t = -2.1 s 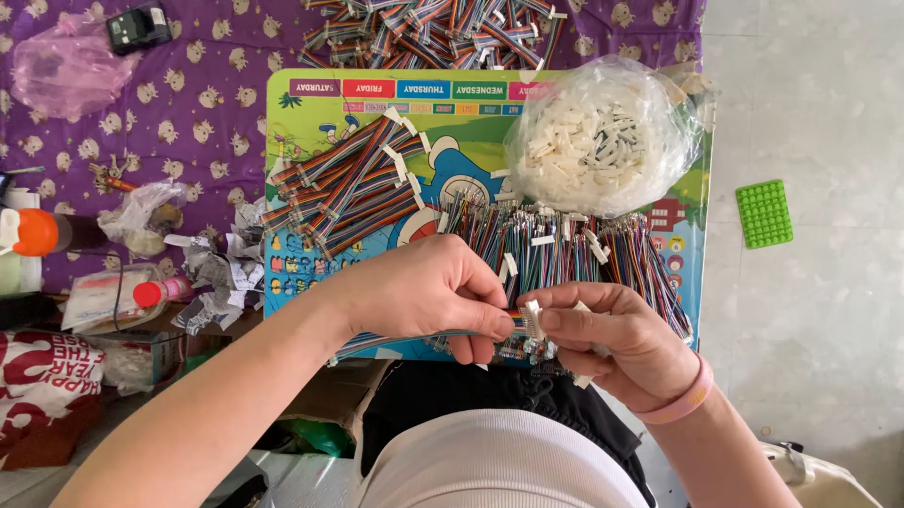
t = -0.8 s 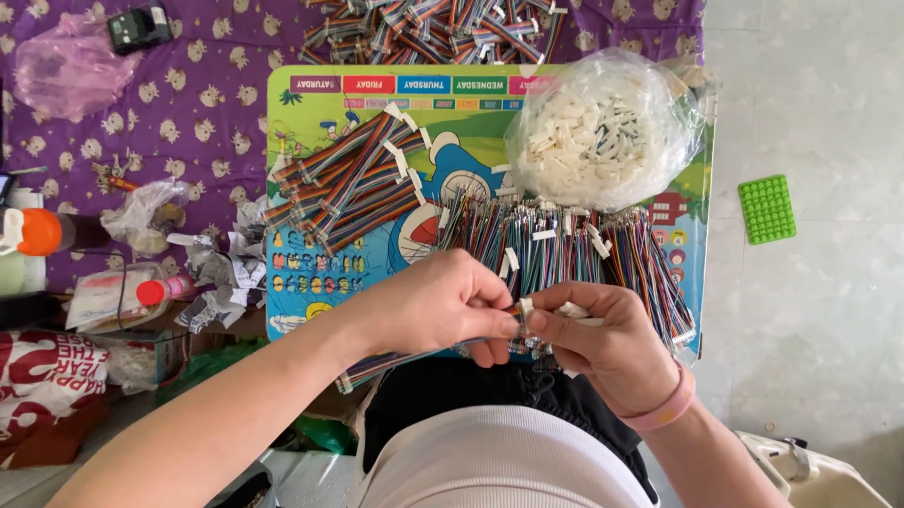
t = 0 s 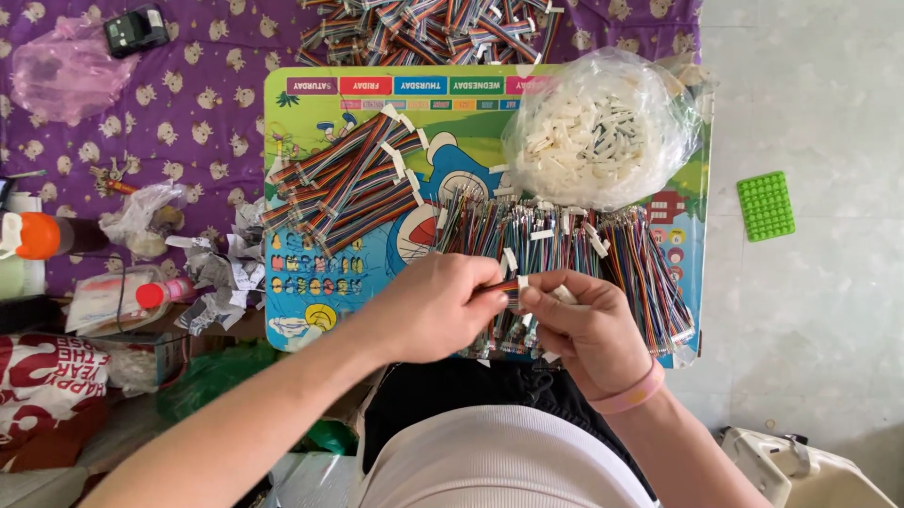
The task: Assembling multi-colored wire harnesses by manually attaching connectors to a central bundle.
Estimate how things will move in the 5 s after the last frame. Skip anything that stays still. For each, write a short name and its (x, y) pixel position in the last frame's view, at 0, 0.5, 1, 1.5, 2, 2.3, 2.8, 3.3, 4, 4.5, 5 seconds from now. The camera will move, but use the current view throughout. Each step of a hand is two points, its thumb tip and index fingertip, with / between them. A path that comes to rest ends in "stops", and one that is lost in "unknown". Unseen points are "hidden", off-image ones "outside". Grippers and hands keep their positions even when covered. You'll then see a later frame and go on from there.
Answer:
multi-colored ribbon cable: (494, 288) (460, 295) (464, 278) hidden hidden hidden hidden hidden hidden hidden hidden
multi-colored ribbon cable: hidden hidden hidden hidden hidden (480, 251) (511, 236) (490, 246) (478, 330) (470, 333) (462, 333)
handful of white plastic connectors: (564, 295) (525, 297) (523, 281) hidden hidden hidden hidden hidden hidden hidden (572, 289)
white plastic connector: (523, 286) (485, 294) (488, 277) hidden hidden hidden hidden hidden hidden hidden hidden
left hand: (502, 297)/(482, 321) (476, 305)/(452, 323) (475, 289)/(456, 304) (478, 297)/(457, 295) (473, 290)/(455, 295) (490, 284)/(480, 294) (523, 288)/(538, 296) (507, 226)/(522, 233) (544, 277)/(537, 296) (539, 280)/(533, 293) (525, 289)/(534, 304)
right hand: (525, 297)/(521, 289) (487, 303)/(485, 296) (488, 287)/(487, 286) (543, 260)/(527, 268) (500, 299)/(488, 303) (481, 313)/(483, 333) (519, 318)/(512, 320) (523, 330)/(520, 341) (542, 237)/(530, 260) (555, 249)/(538, 273) (559, 263)/(521, 226)

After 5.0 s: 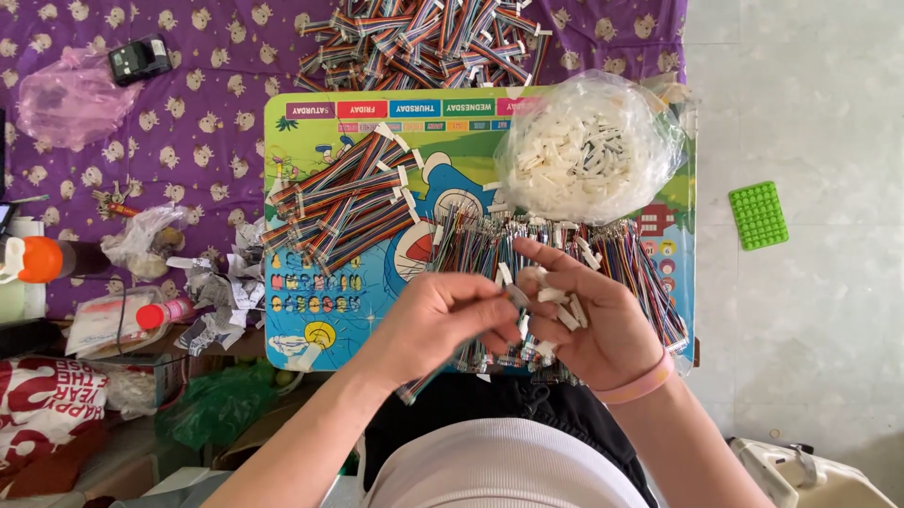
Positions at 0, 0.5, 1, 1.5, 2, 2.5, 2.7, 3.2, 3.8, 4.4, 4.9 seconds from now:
multi-colored ribbon cable: (455, 353) (456, 355) (423, 346) (422, 339) (423, 335) (421, 342) (421, 349) (419, 357) (425, 349) (431, 340) (502, 310)
handful of white plastic connectors: (562, 306) (562, 320) (570, 336) (573, 336) (570, 340) (563, 315) (561, 314) (561, 321) (558, 322) (566, 316) (563, 316)
white plastic connector: (531, 275) (511, 288) (520, 315) (524, 316) (518, 315) (516, 320) (515, 316) (513, 319) (511, 320) (518, 321) (518, 310)
left hand: (515, 309)/(524, 323) (522, 317)/(524, 325) (510, 339)/(498, 350) (511, 335)/(504, 347) (502, 332)/(502, 344) (500, 336)/(496, 350) (502, 335)/(496, 351) (508, 338)/(497, 353) (499, 322)/(494, 348) (497, 303)/(490, 327) (501, 317)/(485, 349)
right hand: (549, 282)/(512, 246) (523, 290)/(507, 275) (535, 320)/(523, 310) (541, 321)/(528, 308) (533, 323)/(522, 313) (521, 328)/(518, 320) (521, 324)/(518, 318) (513, 327)/(516, 322) (511, 328)/(506, 323) (521, 327)/(517, 321) (518, 318)/(520, 315)

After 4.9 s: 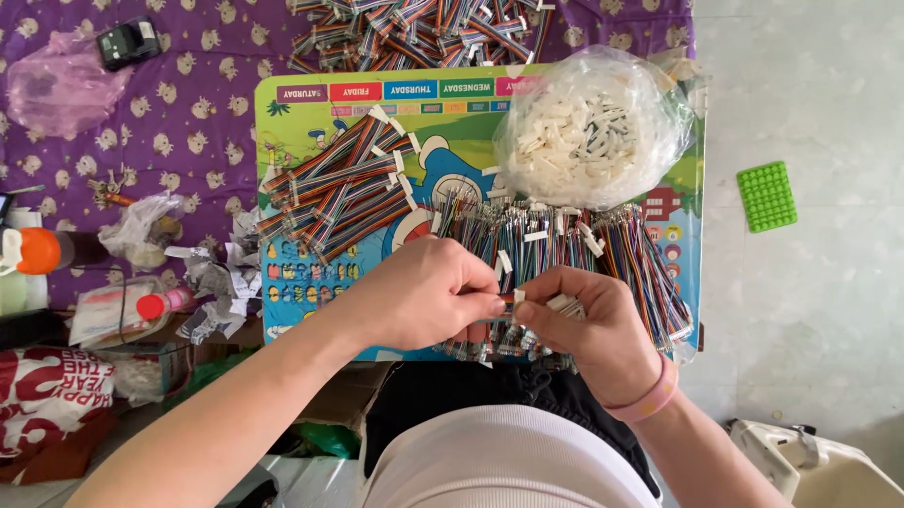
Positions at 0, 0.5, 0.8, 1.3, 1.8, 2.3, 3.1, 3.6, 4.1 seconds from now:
multi-colored ribbon cable: hidden hidden hidden hidden (471, 270) (482, 254) (465, 343) (456, 342) (442, 338)
handful of white plastic connectors: (565, 305) (566, 297) (557, 298) (586, 298) hidden hidden hidden hidden (558, 300)
left hand: (500, 306)/(484, 340) (496, 298)/(470, 322) (499, 295)/(481, 312) (464, 297)/(438, 299) (479, 284)/(466, 293) (516, 280)/(518, 293) (523, 293)/(533, 301) (521, 287)/(525, 293) (502, 285)/(513, 287)
right hand: (519, 307)/(521, 304) (519, 298)/(520, 297) (509, 297)/(509, 293) (564, 249)/(545, 261) (491, 315)/(490, 334) (513, 332)/(509, 342) (527, 258)/(511, 273) (537, 252)/(552, 302) (551, 267)/(528, 244)

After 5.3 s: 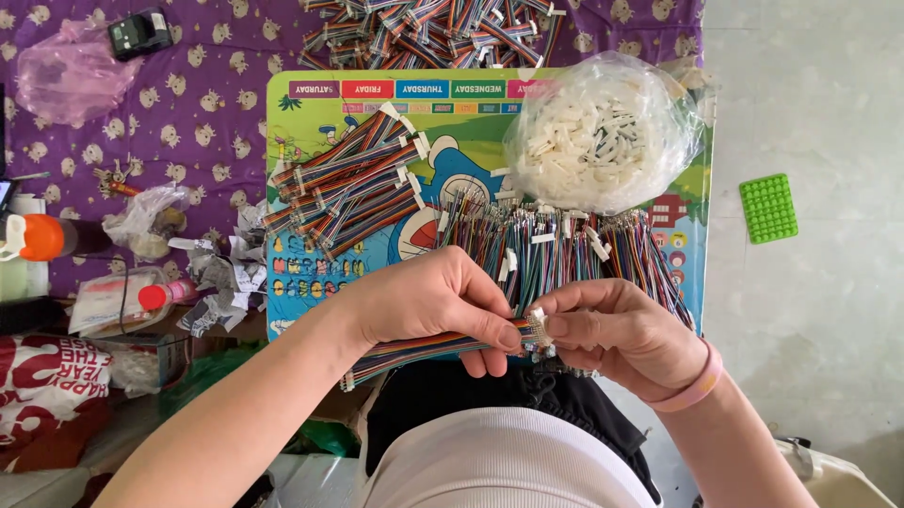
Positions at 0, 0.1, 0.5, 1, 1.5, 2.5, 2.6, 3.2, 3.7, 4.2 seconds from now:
multi-colored ribbon cable: (438, 346) (438, 346) (434, 344) (428, 346) (427, 350) (438, 341) (441, 341) (488, 332) (516, 317) (502, 305)
handful of white plastic connectors: hidden hidden hidden hidden hidden hidden hidden (596, 327) (584, 323) (577, 317)
white plastic connector: (540, 325) (540, 325) (538, 327) (538, 330) (536, 327) (534, 323) (536, 323) (540, 322) (534, 316) (528, 304)
left hand: (522, 349)/(515, 351) (521, 349)/(515, 352) (516, 347)/(513, 348) (517, 352)/(517, 354) (522, 349)/(499, 361) (516, 309)/(501, 336) (515, 305)/(500, 334) (511, 327)/(497, 354) (501, 316)/(489, 348) (504, 312)/(477, 329)
right hand: (552, 329)/(537, 315) (552, 329)/(537, 315) (550, 329)/(536, 314) (548, 336)/(536, 320) (544, 333)/(537, 325) (539, 331)/(532, 322) (542, 331)/(532, 321) (545, 330)/(539, 319) (529, 325)/(529, 319) (523, 314)/(522, 309)

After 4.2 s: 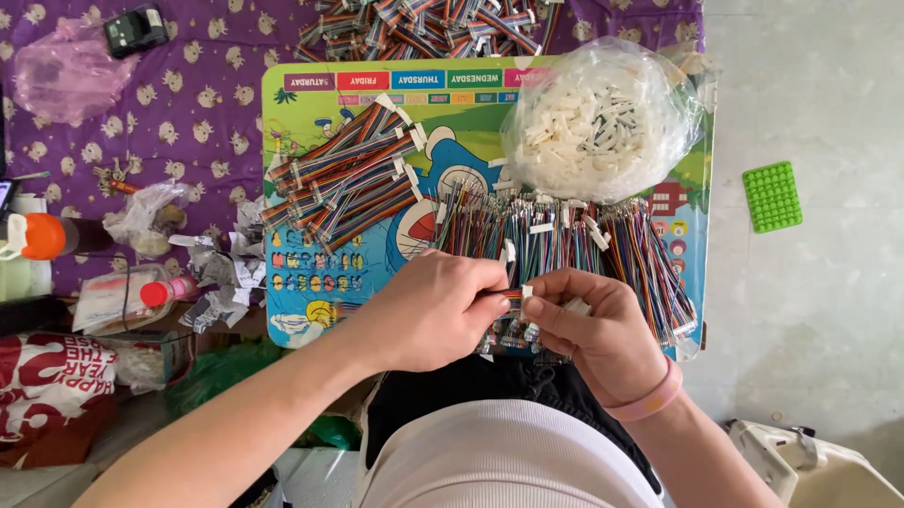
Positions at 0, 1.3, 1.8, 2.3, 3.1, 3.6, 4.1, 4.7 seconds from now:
multi-colored ribbon cable: hidden hidden hidden (636, 292) (539, 232) (529, 232) (488, 249) (500, 290)
white plastic connector: (527, 294) (508, 291) hidden hidden hidden hidden hidden hidden
left hand: (502, 302)/(475, 320) (492, 307)/(487, 326) (520, 258)/(526, 231) (574, 319)/(567, 328) (577, 279)/(584, 285) (559, 260)/(578, 249) (526, 273)/(545, 267) (520, 216)/(532, 227)
right hand: (522, 304)/(521, 300) (512, 303)/(508, 299) (628, 336)/(651, 347) (650, 331)/(656, 346) (568, 319)/(584, 351) (549, 318)/(583, 349) (545, 317)/(543, 338) (541, 362)/(522, 330)

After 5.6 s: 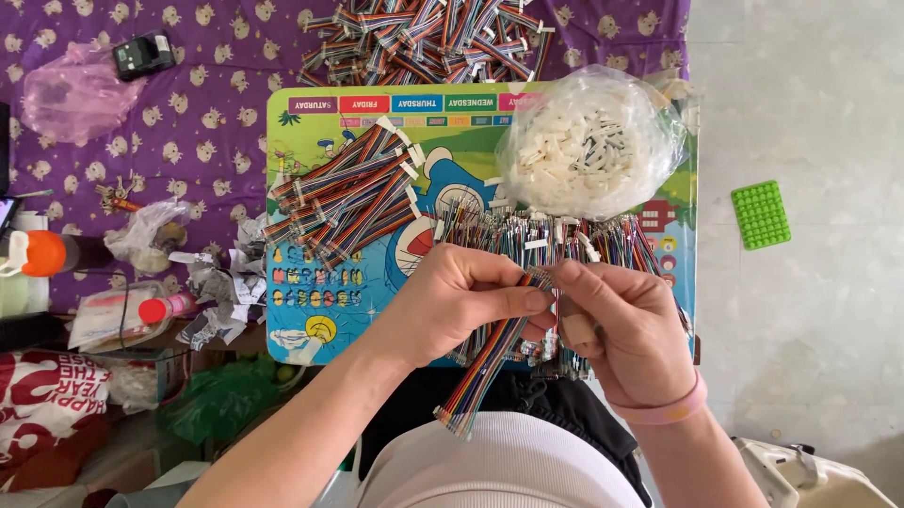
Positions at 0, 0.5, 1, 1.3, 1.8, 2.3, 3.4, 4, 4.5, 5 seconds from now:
multi-colored ribbon cable: (493, 350) (489, 356) (488, 356) (484, 355) (483, 358) (485, 360) (483, 338) (451, 354) (460, 360) (446, 364)
handful of white plastic connectors: hidden hidden hidden hidden hidden hidden hidden (572, 323) (567, 343) hidden
white plastic connector: hidden hidden hidden hidden hidden hidden hidden (525, 285) (540, 312) (532, 324)
left hand: (547, 302)/(544, 314) (549, 307)/(540, 321) (544, 303)/(538, 317) (544, 304)/(538, 318) (548, 310)/(536, 324) (553, 311)/(541, 331) (530, 296)/(539, 302) (522, 315)/(532, 317) (529, 335)/(530, 337) (523, 352)/(519, 356)
right hand: (565, 269)/(577, 322) (567, 281)/(558, 308) (559, 269)/(569, 320) (568, 270)/(558, 292) (547, 276)/(522, 278) (561, 273)/(565, 316) (552, 271)/(551, 316) (560, 289)/(541, 269) (542, 299)/(529, 304) (541, 333)/(531, 323)

